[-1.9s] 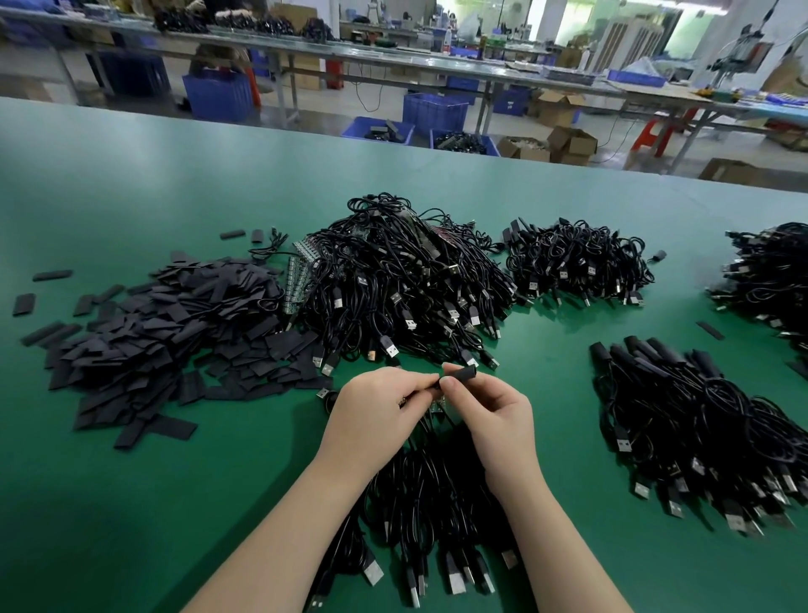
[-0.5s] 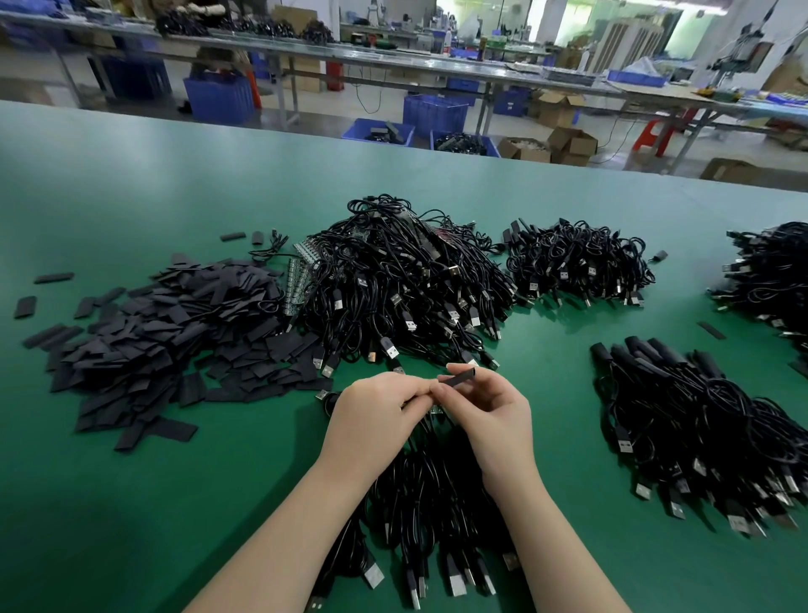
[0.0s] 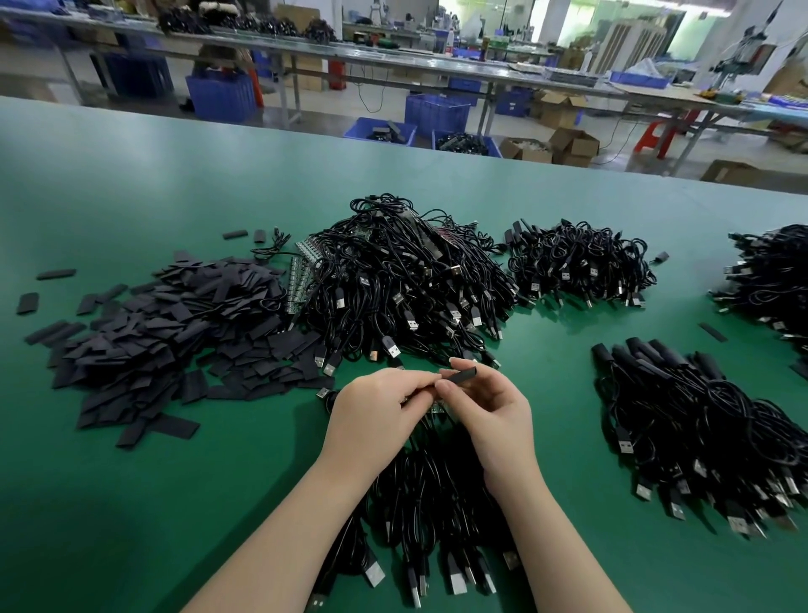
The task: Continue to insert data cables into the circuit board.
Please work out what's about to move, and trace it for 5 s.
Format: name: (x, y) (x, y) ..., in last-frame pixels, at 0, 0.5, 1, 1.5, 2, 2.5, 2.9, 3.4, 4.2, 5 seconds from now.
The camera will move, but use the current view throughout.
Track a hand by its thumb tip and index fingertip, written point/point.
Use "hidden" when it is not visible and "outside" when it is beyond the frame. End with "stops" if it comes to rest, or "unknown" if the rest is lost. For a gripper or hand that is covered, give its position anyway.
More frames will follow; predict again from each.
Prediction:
right hand: (436, 386)/(446, 363) (443, 384)/(453, 369) (438, 385)/(449, 374) (441, 387)/(450, 378) (442, 388)/(451, 374) (449, 376)/(450, 364) (455, 375)/(449, 367) (446, 380)/(445, 384) (442, 380)/(439, 374) (467, 369)/(466, 360)

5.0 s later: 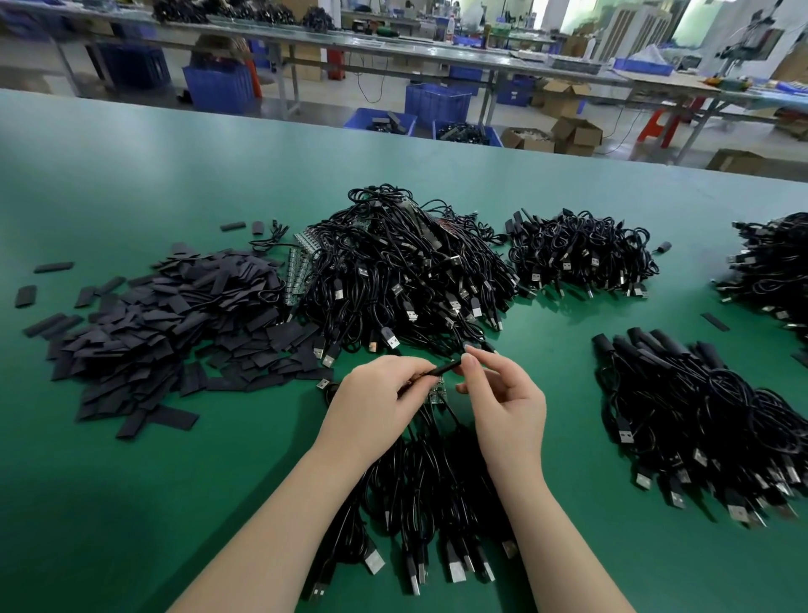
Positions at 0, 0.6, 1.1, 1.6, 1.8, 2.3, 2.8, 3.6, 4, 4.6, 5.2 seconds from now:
black heat-shrink sleeve: (449, 365) (449, 363) (453, 365) (456, 362) (457, 362) (455, 363) (448, 359) (448, 361) (455, 358) (487, 348) hidden
black USB cable with small circuit board: (413, 380) (410, 380) (410, 388) (408, 383) (408, 384) (405, 380) (407, 376) (410, 377) (417, 374) (450, 363) (788, 433)
left hand: (433, 376)/(439, 366) (432, 369)/(440, 367) (441, 380)/(448, 365) (438, 378)/(443, 356) (441, 379)/(445, 354) (439, 376)/(442, 353) (433, 375)/(433, 354) (430, 376)/(435, 356) (432, 378)/(441, 355) (443, 385)/(441, 348) (401, 361)/(413, 346)
right hand: (466, 360)/(465, 350) (461, 360)/(459, 356) (458, 366)/(457, 343) (458, 366)/(457, 345) (463, 369)/(460, 348) (459, 369)/(457, 350) (458, 364)/(462, 344) (450, 366)/(463, 339) (445, 371)/(458, 343) (438, 373)/(431, 365) (724, 343)/(715, 356)

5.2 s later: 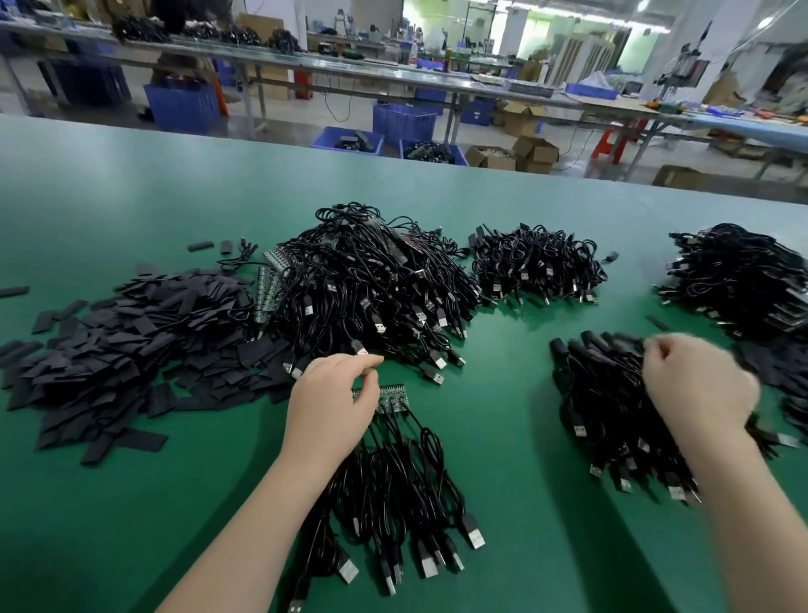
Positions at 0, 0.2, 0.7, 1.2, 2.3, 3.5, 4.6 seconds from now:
black USB cable with small circuit board: (713, 417) (708, 408) (706, 402) hidden hidden hidden hidden
black USB cable with small circuit board: hidden hidden hidden hidden hidden (423, 431) (468, 397)
left hand: (370, 371)/(381, 356) (382, 389)/(383, 370) (381, 386)/(385, 371) (380, 387)/(385, 374) (393, 387)/(383, 364) (401, 383)/(398, 372) (405, 373)/(390, 338)
right hand: (657, 340)/(652, 353) (629, 350)/(637, 362) (619, 342)/(659, 348) (609, 350)/(650, 359) (449, 373)/(458, 350) (412, 388)/(411, 381) (514, 326)/(516, 322)

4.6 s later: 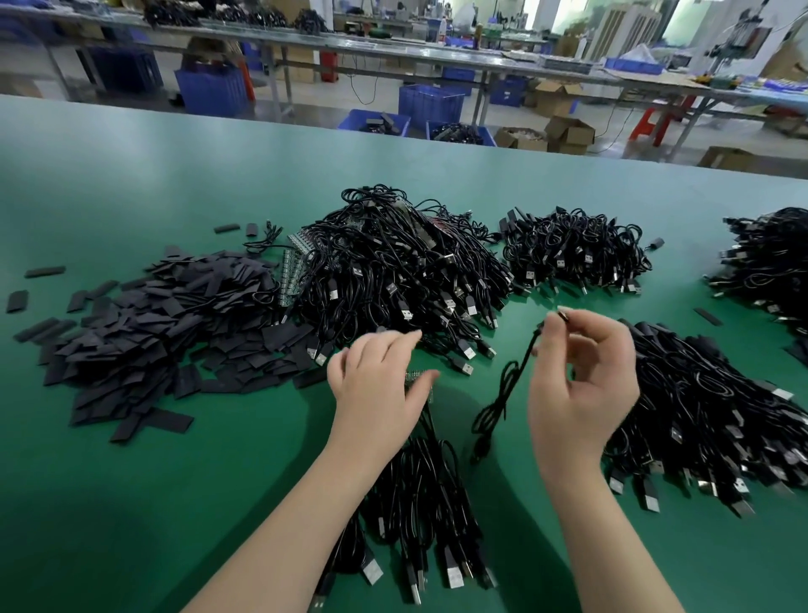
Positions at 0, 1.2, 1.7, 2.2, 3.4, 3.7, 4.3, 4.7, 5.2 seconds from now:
black USB cable with small circuit board: (502, 392) hidden hidden (314, 408) (317, 405) (316, 406) (318, 404) stops
black heat-shrink sleeve: hidden hidden hidden (441, 309) (443, 369) (442, 374) (441, 375) (437, 373) (448, 377)
right hand: (558, 316)/(560, 312) (253, 376)/(243, 366) (278, 376)/(261, 367) (457, 322)/(452, 312) (444, 375)/(444, 357) (442, 376)/(441, 363) (441, 378)/(439, 365) (434, 378)/(433, 368) (436, 377)/(435, 379)

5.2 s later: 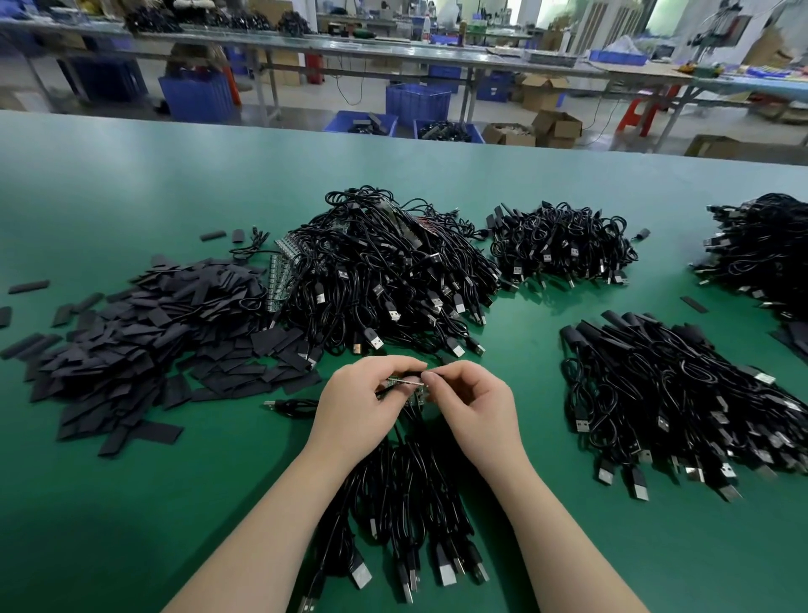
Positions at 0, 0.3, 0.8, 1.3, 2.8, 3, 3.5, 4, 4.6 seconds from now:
black heat-shrink sleeve: (436, 377) (443, 383) (448, 387) (445, 387) (435, 367) (439, 367) (439, 366) (453, 363) (454, 361)
left hand: (411, 381)/(425, 351) (410, 383)/(426, 357) (409, 383)/(425, 366) (414, 388)/(431, 372) (420, 380)/(433, 366) (425, 382)/(431, 368) (419, 385)/(431, 368) (417, 376)/(424, 363) (406, 369)/(413, 360)
right hand: (424, 377)/(423, 379) (427, 373)/(428, 391) (428, 373)/(432, 396) (429, 374)/(433, 399) (426, 371)/(424, 367) (431, 368)/(429, 370) (425, 372)/(423, 367) (446, 358)/(448, 369) (450, 358)/(448, 364)

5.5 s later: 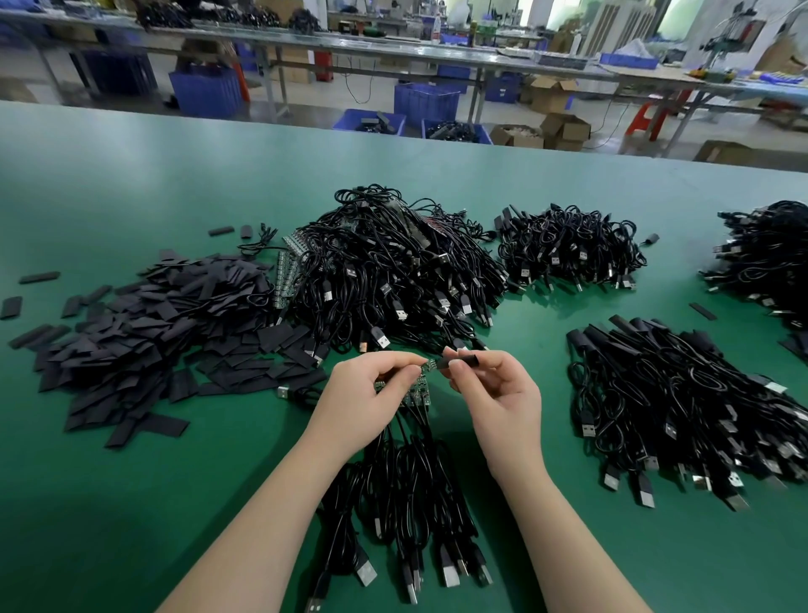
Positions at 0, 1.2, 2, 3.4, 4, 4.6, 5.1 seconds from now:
left hand: (415, 367)/(431, 360) (412, 368)/(430, 364) (414, 368)/(433, 367) (422, 376)/(429, 361) (426, 378)/(430, 368) stops
right hand: (451, 364)/(455, 354) (439, 379)/(451, 363) (440, 380)/(448, 368) (432, 371)/(440, 363) stops

